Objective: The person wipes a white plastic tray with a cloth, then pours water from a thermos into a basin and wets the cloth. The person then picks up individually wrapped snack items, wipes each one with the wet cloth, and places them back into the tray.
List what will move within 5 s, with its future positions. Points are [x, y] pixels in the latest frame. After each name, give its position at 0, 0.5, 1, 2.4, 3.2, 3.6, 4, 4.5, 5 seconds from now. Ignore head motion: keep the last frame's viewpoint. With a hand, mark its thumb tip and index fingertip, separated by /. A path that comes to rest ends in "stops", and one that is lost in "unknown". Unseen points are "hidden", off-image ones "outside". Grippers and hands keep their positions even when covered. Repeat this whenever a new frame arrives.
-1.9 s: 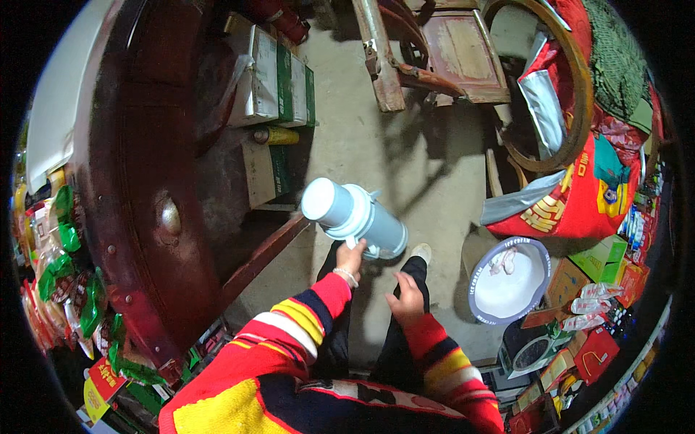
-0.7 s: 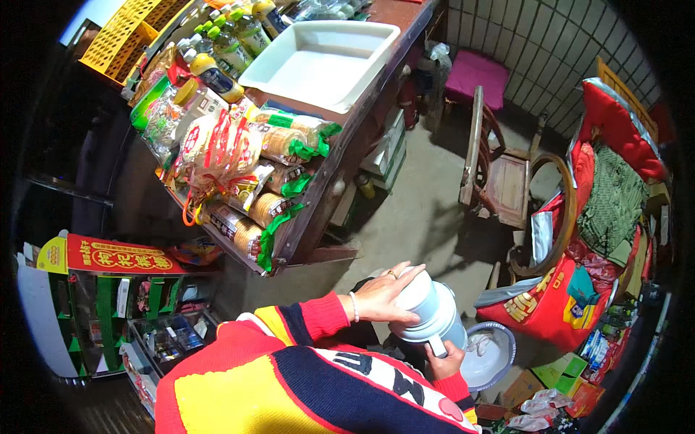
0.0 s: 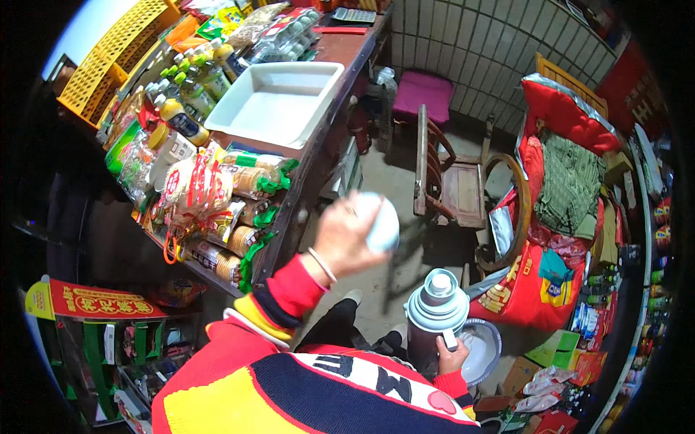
light blue thermos: [437, 315] [454, 339] [461, 378] [452, 391] [437, 391] stops
light blue thermos cup lid: [376, 222] [277, 103] [276, 111] stops
small white thermos stopper: [440, 283] [461, 308] [483, 357] [487, 333] [417, 343] [416, 346] stops
left hand: [383, 246]/[382, 202] [293, 97]/[272, 80] [463, 360]/[474, 353] [471, 333]/[473, 324] [408, 344]/[405, 335] [409, 346]/[405, 337] [408, 350]/[405, 341] stops
right hand: [438, 338]/[442, 344] [447, 362]/[447, 370] [442, 395]/[445, 402] [441, 402]/[440, 401] [443, 389]/[439, 392] [443, 389]/[440, 394] stops

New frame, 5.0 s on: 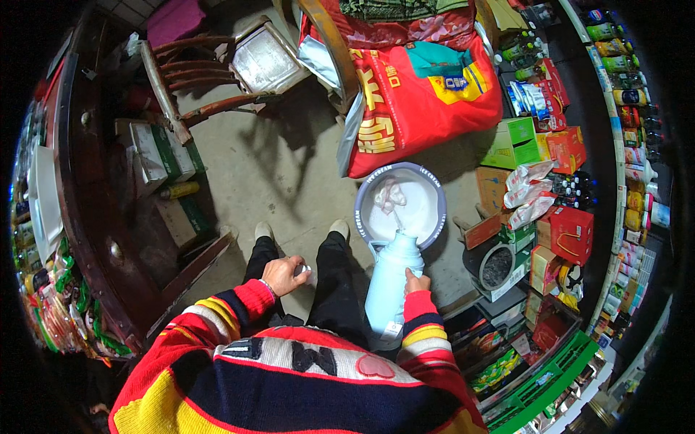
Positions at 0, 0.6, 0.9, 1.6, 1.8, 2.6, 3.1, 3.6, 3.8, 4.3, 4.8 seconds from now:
light blue thermos: [392, 285] [389, 284] [371, 266] [296, 241] [281, 233] [206, 206] [202, 212] stops
small white thermos stopper: [304, 273] [354, 254] [334, 256] [224, 237] hidden hidden hidden hidden [176, 224] stops
left hand: [308, 273]/[301, 265] [353, 262]/[356, 239] [335, 265]/[346, 243] [252, 263]/[257, 225] [244, 255]/[247, 223] [195, 213]/[197, 209] [185, 222]/[187, 219] [197, 222]/[197, 218] [231, 233]/[231, 226] [198, 229]/[194, 216] [54, 193]/[40, 205]
right hand: [405, 269]/[407, 280] [391, 295]/[389, 304] [367, 298]/[368, 305] [304, 274]/[308, 274] [290, 263]/[297, 261] [338, 301]/[342, 298] [328, 302]/[331, 299] [325, 307]/[328, 297] [324, 308]/[328, 293] [346, 288]/[347, 278] [369, 278]/[369, 269]

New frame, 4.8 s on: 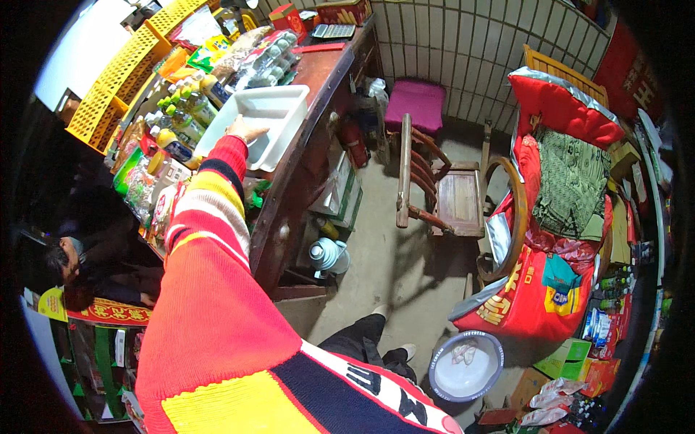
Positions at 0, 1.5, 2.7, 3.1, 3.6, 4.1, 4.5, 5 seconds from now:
light blue thermos cup lid: [245, 132] [319, 250] [328, 256] stops
left hand: [266, 130]/[239, 117] [323, 260]/[310, 247] [394, 363]/[394, 359] [395, 363]/[394, 360] [397, 366]/[396, 363] [395, 368]/[396, 364] [397, 367]/[397, 364] [428, 378]/[425, 369]
right hand: [409, 395]/[413, 390] [409, 412]/[409, 410] [455, 351]/[465, 346] [459, 372]/[462, 371] [456, 363]/[464, 359] [455, 381]/[457, 380] [456, 360]/[464, 360] [464, 376]/[469, 372]

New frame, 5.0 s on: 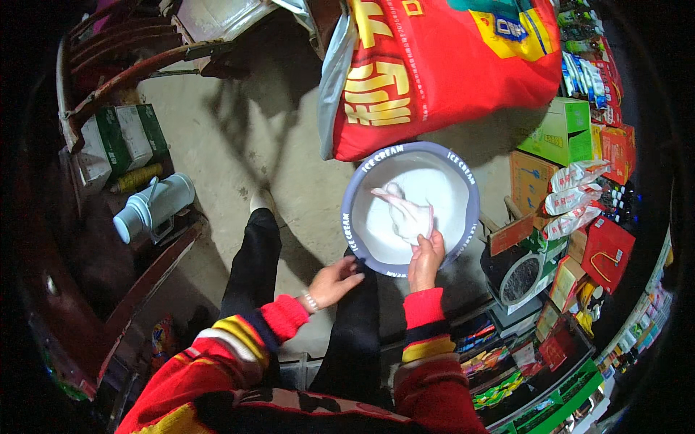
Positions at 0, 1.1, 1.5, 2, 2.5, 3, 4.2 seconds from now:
white cloth with pink trim: [410, 215] [406, 252] [400, 264] [410, 262] [410, 254] [423, 250] hidden
left hand: [359, 277]/[349, 257] [406, 229]/[405, 245] [413, 238]/[425, 251] [414, 277]/[420, 279] [412, 276]/[406, 275] [421, 243]/[411, 250] [422, 312]/[420, 307]
right hand: [418, 236]/[424, 223] [420, 229]/[424, 221] [415, 231]/[412, 223] [441, 244]/[423, 215] [410, 223]/[406, 222] [441, 222]/[440, 218] [401, 256]/[387, 253]

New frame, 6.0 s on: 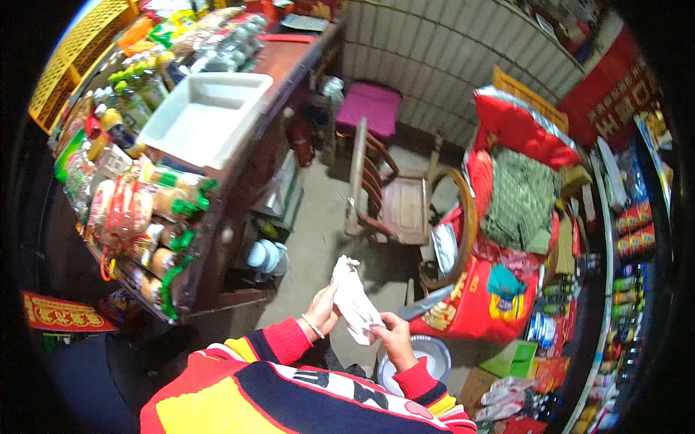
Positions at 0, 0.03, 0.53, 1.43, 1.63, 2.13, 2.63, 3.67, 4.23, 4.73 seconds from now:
white cloth with pink trim: [354, 301] [352, 295] [346, 251] [250, 128] [230, 104] [154, 92] [175, 76] [198, 75] [223, 56] [221, 74]
left hand: [335, 280]/[349, 280] [334, 278]/[347, 278] [330, 239]/[352, 240] [240, 155]/[232, 147] [223, 147]/[231, 127] [137, 122]/[134, 114] [155, 107]/[147, 113] [249, 66]/[211, 58] [222, 47]/[198, 63] [151, 130]/[132, 139]
right hand: [371, 328]/[369, 318] [371, 326]/[368, 316] [336, 261]/[333, 262] [258, 117]/[236, 126] [238, 88]/[218, 108] [187, 45]/[180, 59] [201, 38]/[186, 39] [205, 66]/[192, 77] [240, 75]/[223, 65] [214, 64]/[203, 67]

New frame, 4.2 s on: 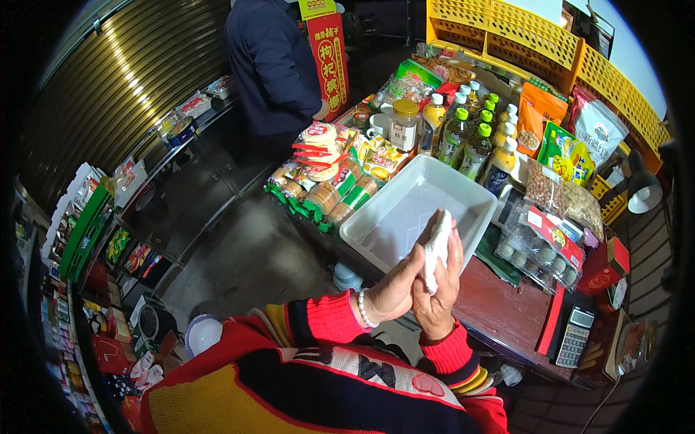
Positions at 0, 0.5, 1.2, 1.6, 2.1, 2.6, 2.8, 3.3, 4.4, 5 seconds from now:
white cloth with pink trim: [437, 248] [451, 247] [421, 233] [430, 261] [440, 268] [404, 262] [412, 266] [407, 261] [408, 260] [450, 256]
red and white rice cracker packet: [318, 135] [318, 135] [321, 134] [316, 138] [323, 122] [414, 249] [393, 271] [407, 244] [415, 239] [408, 244]
left hand: [419, 246]/[442, 215] [346, 178]/[344, 158] [318, 138]/[305, 143] [314, 139]/[298, 152] [320, 129]/[316, 123] [394, 279]/[403, 260] [394, 291]/[402, 272] [390, 278]/[399, 248] [387, 250]/[403, 238] [385, 245]/[401, 234]
right hand: [411, 273]/[422, 250] [465, 237]/[467, 222] [426, 225]/[427, 214] [433, 251]/[435, 237] [464, 248]/[446, 237] [404, 290]/[397, 265] [411, 295]/[406, 269] [412, 294]/[401, 268] [416, 296]/[406, 269] [442, 286]/[443, 264]

